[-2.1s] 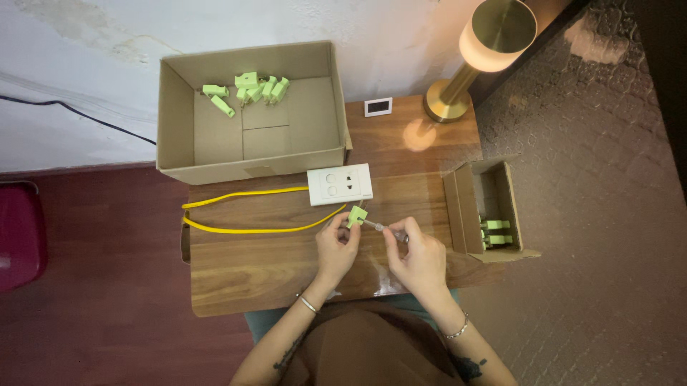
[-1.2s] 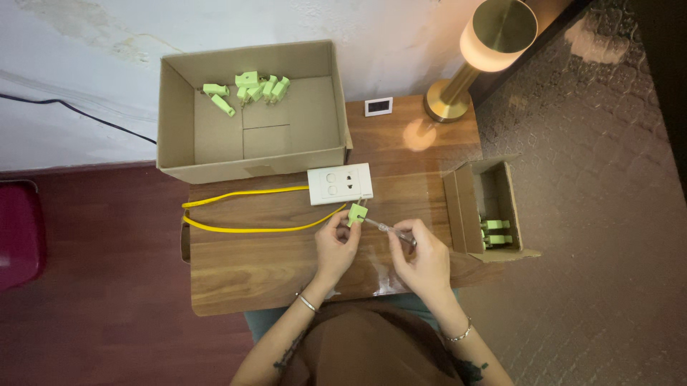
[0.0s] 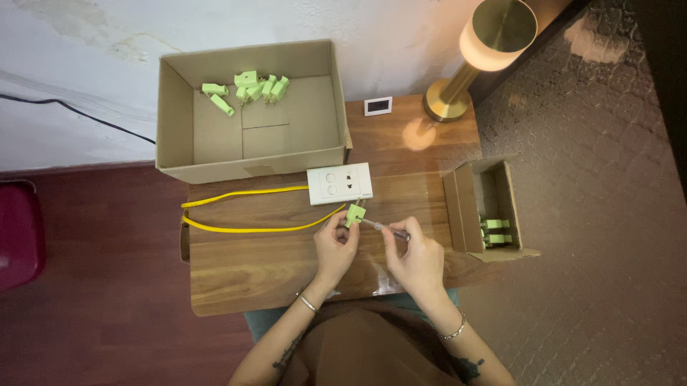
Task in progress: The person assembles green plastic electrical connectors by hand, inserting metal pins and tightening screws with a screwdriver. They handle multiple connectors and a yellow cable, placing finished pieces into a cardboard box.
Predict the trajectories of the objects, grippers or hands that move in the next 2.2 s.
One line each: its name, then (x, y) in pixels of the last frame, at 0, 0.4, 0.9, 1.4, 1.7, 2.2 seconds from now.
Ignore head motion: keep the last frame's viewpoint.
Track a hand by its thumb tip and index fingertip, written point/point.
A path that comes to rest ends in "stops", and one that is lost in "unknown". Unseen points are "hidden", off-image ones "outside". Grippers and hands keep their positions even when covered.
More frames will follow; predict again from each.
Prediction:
green plastic plug: (355, 214) (357, 214) (360, 214) (358, 217) (361, 219) (469, 217)
clear-handled screwdriver: (384, 228) (386, 229) (404, 231) (395, 205) stops
left hand: (354, 225)/(353, 214) (356, 224)/(354, 214) (358, 223)/(357, 217) (359, 226)/(355, 216) (363, 229)/(358, 218) (465, 229)/(461, 213)
right hand: (388, 234)/(394, 232) (388, 235)/(397, 233) (408, 232)/(413, 230) (397, 216)/(405, 214) (394, 215)/(404, 211) (452, 223)/(448, 206)

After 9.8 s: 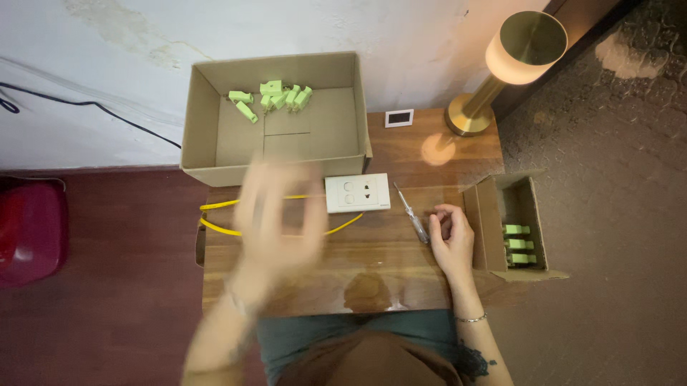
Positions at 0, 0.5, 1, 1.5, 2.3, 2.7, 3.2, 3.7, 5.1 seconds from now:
clear-handled screwdriver: (412, 216) (412, 216) (412, 216) (412, 216) (412, 216) (412, 216) (412, 213) (424, 214) (400, 221)
green plastic plug: (272, 88) (274, 83) (293, 107) (321, 143) (388, 232) (385, 232) (386, 232) (385, 231) (380, 233)
left hand: (310, 196)/(313, 195) (281, 84)/(258, 82) (272, 86)/(260, 81) (327, 156)/(318, 123) (391, 241)/(381, 240) (390, 242)/(382, 229) stops
right hand: (435, 217)/(436, 211) (435, 217)/(437, 210) (434, 216)/(436, 211) (434, 216)/(436, 209) (432, 216)/(433, 208) (431, 216)/(433, 208) (413, 225)/(421, 217) (423, 222)/(430, 219) (384, 222)/(397, 220)

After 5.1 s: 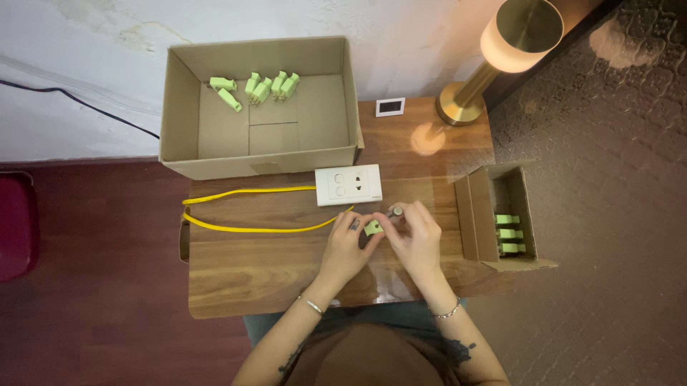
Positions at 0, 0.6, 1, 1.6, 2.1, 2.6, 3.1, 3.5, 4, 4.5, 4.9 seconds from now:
right hand: (376, 216)/(390, 213) (377, 223)/(380, 219) (395, 226)/(384, 222) (389, 221)/(400, 214) (394, 226)/(386, 223) (388, 227)/(387, 218) (383, 232)/(385, 212) (390, 223)/(380, 216) (377, 231)/(379, 218) (382, 231)/(380, 204) (386, 226)/(380, 219)

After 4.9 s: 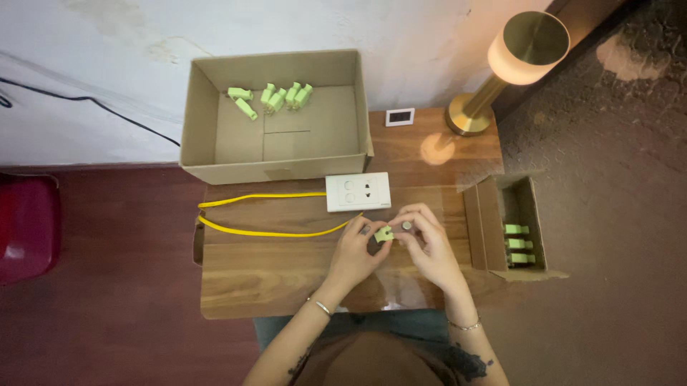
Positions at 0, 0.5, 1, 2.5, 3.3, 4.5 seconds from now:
right hand: (396, 231)/(390, 224) (389, 234)/(394, 221) (399, 228)/(389, 210) (400, 227)/(388, 219) (396, 230)/(389, 222) (389, 238)/(392, 211)

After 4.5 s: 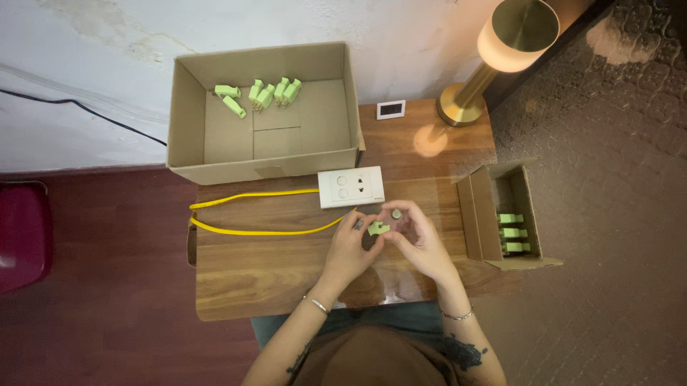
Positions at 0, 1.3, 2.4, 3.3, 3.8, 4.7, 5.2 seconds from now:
clear-handled screwdriver: (393, 217) (391, 223) (400, 218) (418, 195) stops
right hand: (382, 233)/(384, 205) (384, 228)/(382, 220) (388, 224)/(391, 214) (423, 211)/(426, 207) (400, 225)/(399, 210) (395, 231)/(390, 222) (383, 245)/(383, 228)

